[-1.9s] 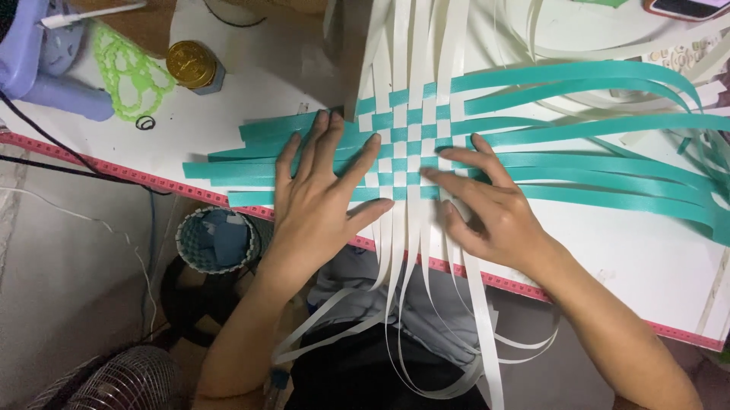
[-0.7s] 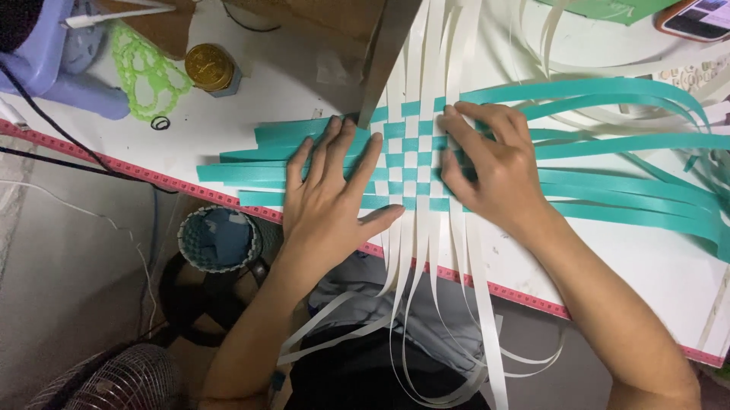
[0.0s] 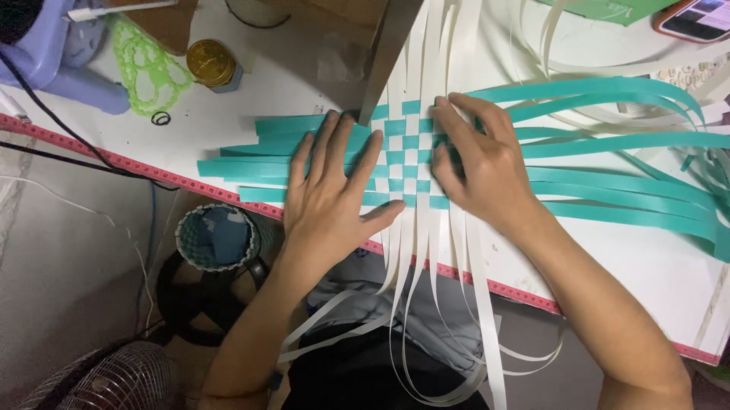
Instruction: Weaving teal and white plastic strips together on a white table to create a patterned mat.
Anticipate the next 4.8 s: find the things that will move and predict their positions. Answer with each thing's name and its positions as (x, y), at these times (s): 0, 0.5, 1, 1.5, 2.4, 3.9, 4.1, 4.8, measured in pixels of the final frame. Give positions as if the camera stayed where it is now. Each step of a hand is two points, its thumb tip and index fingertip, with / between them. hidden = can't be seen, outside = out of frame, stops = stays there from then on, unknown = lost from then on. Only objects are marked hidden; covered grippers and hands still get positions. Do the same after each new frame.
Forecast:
left hand: (405, 198)/(379, 132) (403, 196)/(381, 129) (403, 195)/(378, 129) (405, 195)/(374, 125) (401, 194)/(396, 140) (410, 200)/(405, 144) stops
right hand: (444, 141)/(436, 107) (441, 146)/(433, 122) (431, 147)/(412, 128) (412, 149)/(397, 131) (433, 146)/(412, 142) (465, 162)/(441, 150) (456, 163)/(438, 154) (470, 165)/(440, 159)

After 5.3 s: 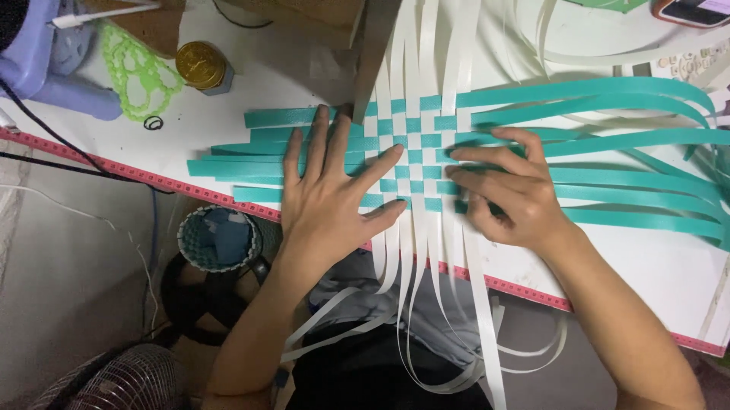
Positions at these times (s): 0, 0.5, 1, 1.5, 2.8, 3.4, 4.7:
left hand: (404, 198)/(400, 148) (405, 198)/(403, 146) (404, 199)/(401, 146) (405, 197)/(402, 145) (406, 197)/(370, 125) (405, 198)/(369, 128) (359, 205)/(364, 141)
right hand: (476, 183)/(453, 183) (497, 168)/(466, 160) (485, 171)/(459, 177) (476, 154)/(464, 122) (466, 151)/(458, 126) (461, 150)/(454, 132) (460, 151)/(448, 142)

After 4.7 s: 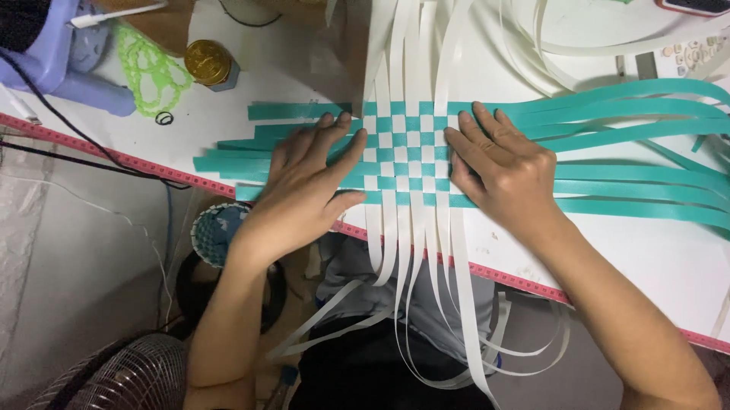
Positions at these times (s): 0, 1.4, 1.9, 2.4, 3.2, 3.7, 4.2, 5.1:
teal and white woven strip mat: (411, 154) (412, 157) (413, 157) (416, 158) (417, 157) (416, 157) (416, 157) (436, 159)
left hand: (360, 198)/(364, 135) (372, 205)/(385, 185) (374, 203)/(388, 186) (380, 197)/(391, 184) (380, 194)/(390, 181) (381, 189)/(394, 159) (381, 189)/(390, 152) (392, 190)/(409, 153)
right hand: (458, 143)/(447, 134) (457, 146)/(447, 136) (459, 148)/(446, 138) (456, 151)/(448, 140) (459, 150)/(455, 129) (460, 147)/(453, 128) (458, 148)/(450, 128) (468, 155)/(478, 110)

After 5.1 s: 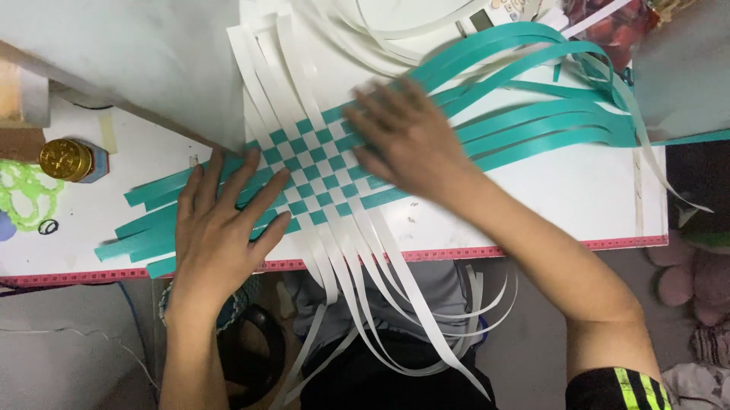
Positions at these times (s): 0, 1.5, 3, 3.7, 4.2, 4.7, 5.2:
teal and white woven strip mat: (316, 170) (306, 174) (300, 177) stops
right hand: (346, 154)/(340, 111) (680, 102)/(678, 100) (664, 97)/(657, 104) (707, 116)/(695, 129) (692, 140)/(683, 138) (710, 131)/(696, 134) (700, 132)/(695, 146)

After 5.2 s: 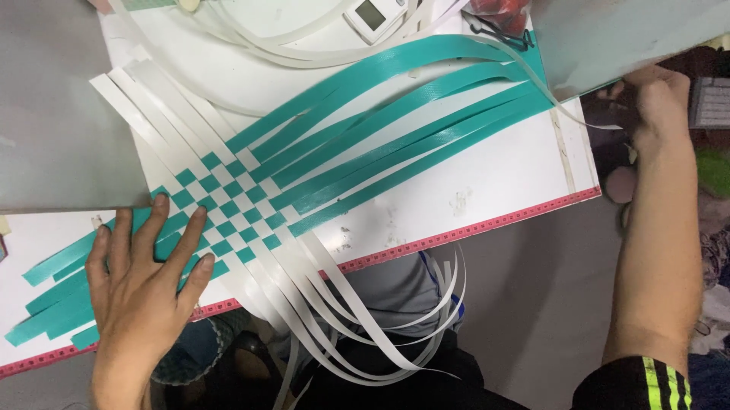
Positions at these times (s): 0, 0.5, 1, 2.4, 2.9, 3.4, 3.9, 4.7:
left hand: (210, 263)/(200, 218) (211, 262)/(202, 216) (209, 259)/(204, 216) (202, 248)/(209, 214) (203, 249)/(209, 213) stops
right hand: (618, 77)/(616, 92) (632, 79)/(628, 76) (617, 72)/(621, 74) (623, 51)/(626, 49) (637, 42)/(642, 40) (644, 29)/(662, 24) (665, 52)/(684, 53) (644, 26)/(699, 4)

